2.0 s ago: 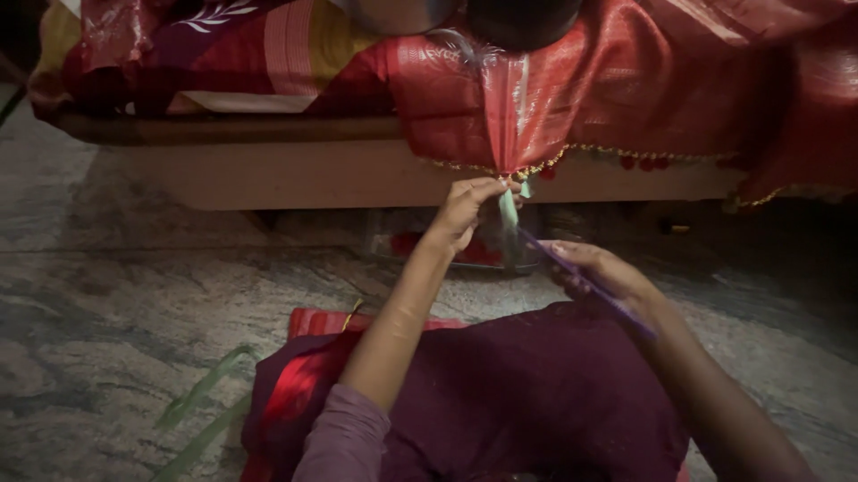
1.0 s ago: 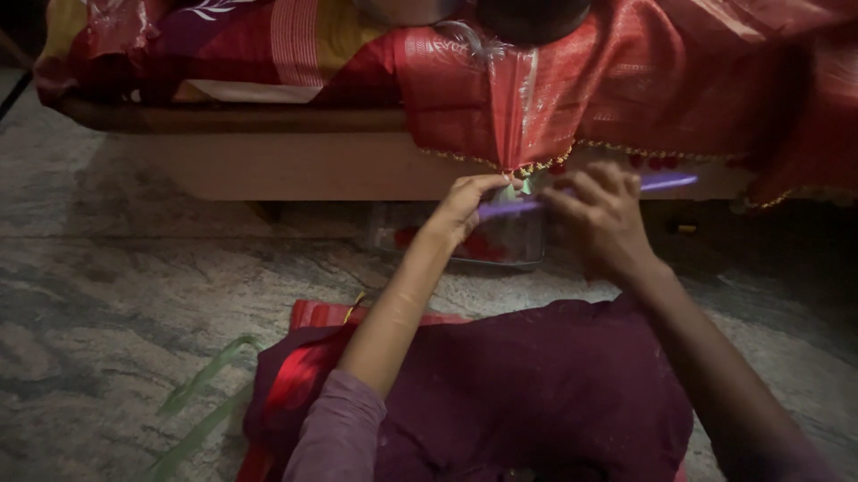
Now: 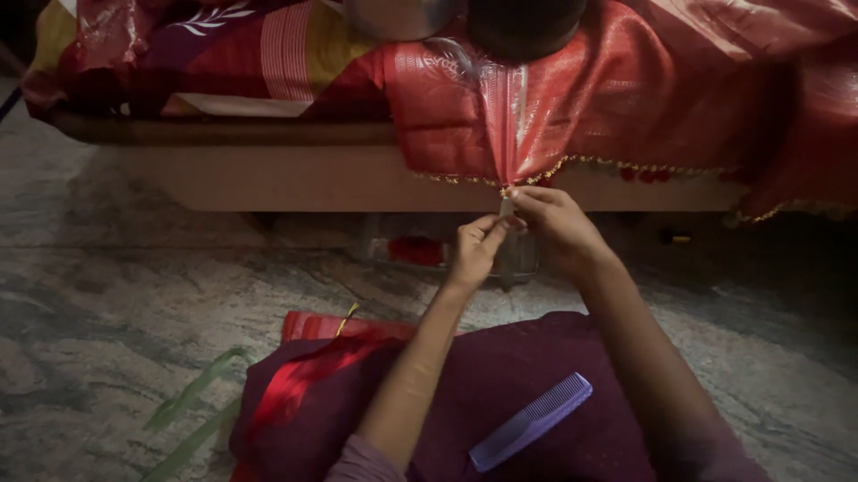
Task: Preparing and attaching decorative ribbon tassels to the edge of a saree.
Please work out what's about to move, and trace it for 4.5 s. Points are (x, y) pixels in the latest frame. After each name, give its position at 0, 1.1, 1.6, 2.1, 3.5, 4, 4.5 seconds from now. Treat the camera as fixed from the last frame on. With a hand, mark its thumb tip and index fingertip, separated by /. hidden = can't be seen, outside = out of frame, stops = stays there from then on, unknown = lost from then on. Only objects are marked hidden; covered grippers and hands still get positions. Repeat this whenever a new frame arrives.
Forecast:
left hand: (509, 219)/(521, 224) (514, 210)/(508, 203) (509, 222)/(507, 218) (503, 211)/(504, 206) (509, 215)/(516, 216) (497, 203)/(503, 203) (506, 206)/(518, 211)
right hand: (517, 196)/(508, 200) (527, 223)/(513, 210) (515, 197)/(502, 201) (515, 207)/(506, 207) (522, 225)/(509, 205) (509, 216)/(497, 223) (509, 224)/(495, 225)

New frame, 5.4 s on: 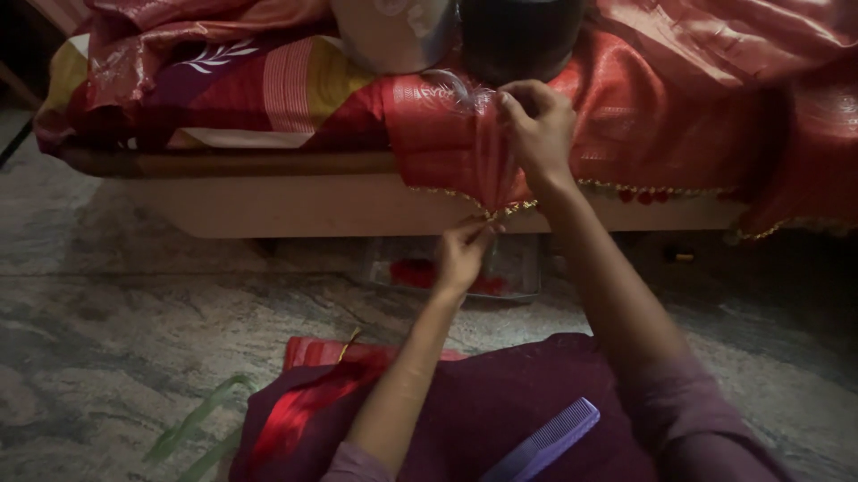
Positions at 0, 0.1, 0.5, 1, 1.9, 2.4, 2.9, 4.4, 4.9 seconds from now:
light green thread tassel: (489, 236) (490, 235) (491, 233) (489, 236) (489, 232) (488, 233) (486, 230) (478, 228) (471, 227)
left hand: (492, 228)/(497, 223) (491, 227)/(496, 224) (490, 228)/(496, 224) (491, 226)/(496, 225) (489, 224)/(493, 220) (488, 222)/(493, 220) (488, 221)/(490, 218) (476, 218)/(484, 219) (473, 220)/(481, 222)
right hand: (502, 96)/(499, 91) (510, 102)/(506, 96) (500, 95)/(498, 90) (492, 94)/(488, 89) (527, 112)/(521, 94) (503, 89)/(499, 84) (497, 86)/(494, 83) (562, 292)/(578, 275) unknown

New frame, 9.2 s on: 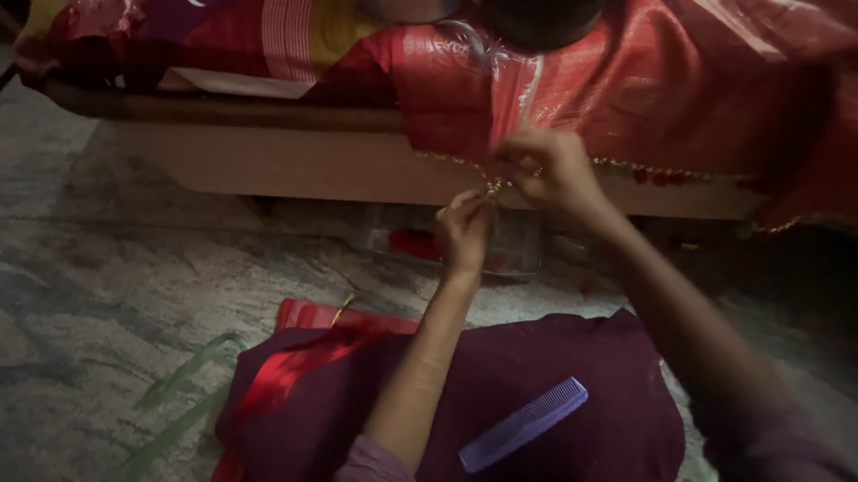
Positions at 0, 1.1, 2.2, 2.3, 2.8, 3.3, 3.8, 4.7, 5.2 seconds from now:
right hand: (495, 166)/(487, 160) (518, 206)/(514, 212) (479, 198)/(475, 190) (458, 180)/(463, 178) (509, 207)/(500, 191) (537, 208)/(520, 196) (458, 176)/(467, 171) (513, 219)/(505, 204) (521, 206)/(516, 201)

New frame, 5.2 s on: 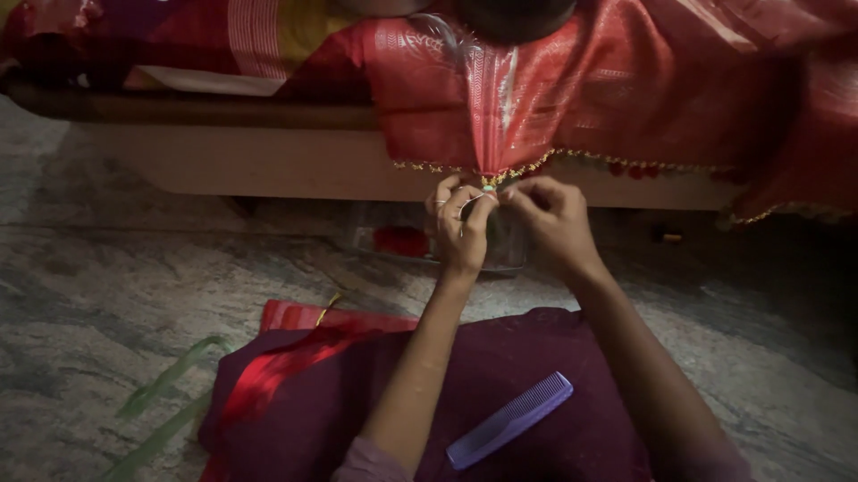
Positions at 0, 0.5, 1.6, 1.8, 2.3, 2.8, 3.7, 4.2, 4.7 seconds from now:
light green thread tassel: (489, 193) (485, 193) (502, 181) (499, 185) (496, 182) (497, 181) (495, 206) (494, 207) (492, 189)
left hand: (491, 198)/(491, 200) (485, 200)/(482, 199) (502, 195)/(503, 178) (492, 185)/(497, 174) (483, 172)/(480, 181) (493, 180)/(493, 167) (493, 190)/(490, 183) (488, 182)/(490, 183) (476, 173)/(473, 175)
right hand: (510, 196)/(505, 191) (496, 202)/(488, 190) (507, 176)/(502, 176) (507, 177)/(501, 179) (511, 178)/(504, 180) (507, 183)/(504, 183) (500, 187)/(496, 179) (505, 189)/(505, 183) (508, 186)/(507, 186)

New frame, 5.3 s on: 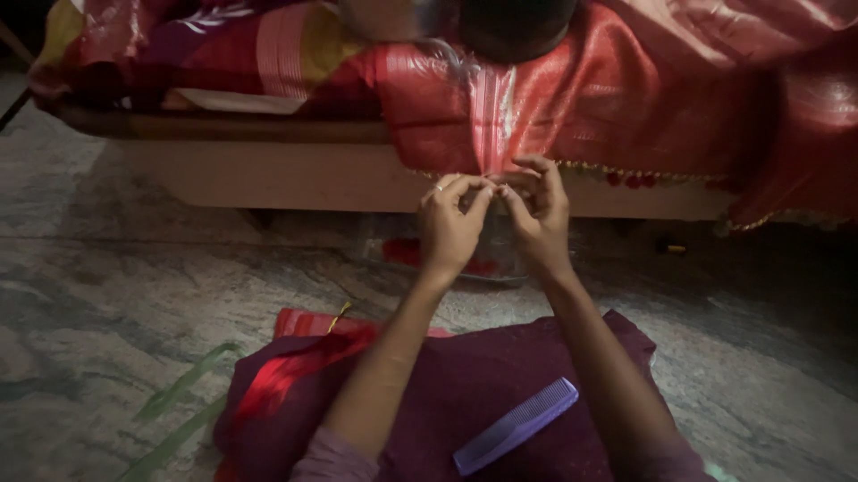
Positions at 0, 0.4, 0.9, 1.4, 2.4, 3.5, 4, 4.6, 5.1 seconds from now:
light green thread tassel: (492, 214) (485, 212) (492, 205) (488, 206) (479, 205) (469, 210) (468, 205) (470, 202) (475, 210)
black-handled scissors: hidden hidden hidden hidden hidden (568, 391) (532, 281) (529, 276) (579, 298)
left hand: (490, 188)/(488, 183) (476, 182)/(473, 184) (481, 191)/(475, 189) (469, 183)/(463, 186) (467, 192)/(475, 178) (454, 206)/(459, 208) (452, 206)/(458, 211) (455, 208)/(459, 212) (479, 201)/(475, 198)
right hand: (504, 188)/(513, 165) (491, 187)/(499, 175) (501, 191)/(500, 185) (510, 189)/(513, 188) (500, 235)/(502, 230) (596, 445)/(591, 443) (569, 324)/(579, 344) (559, 319)/(573, 334) (622, 346)/(633, 366)

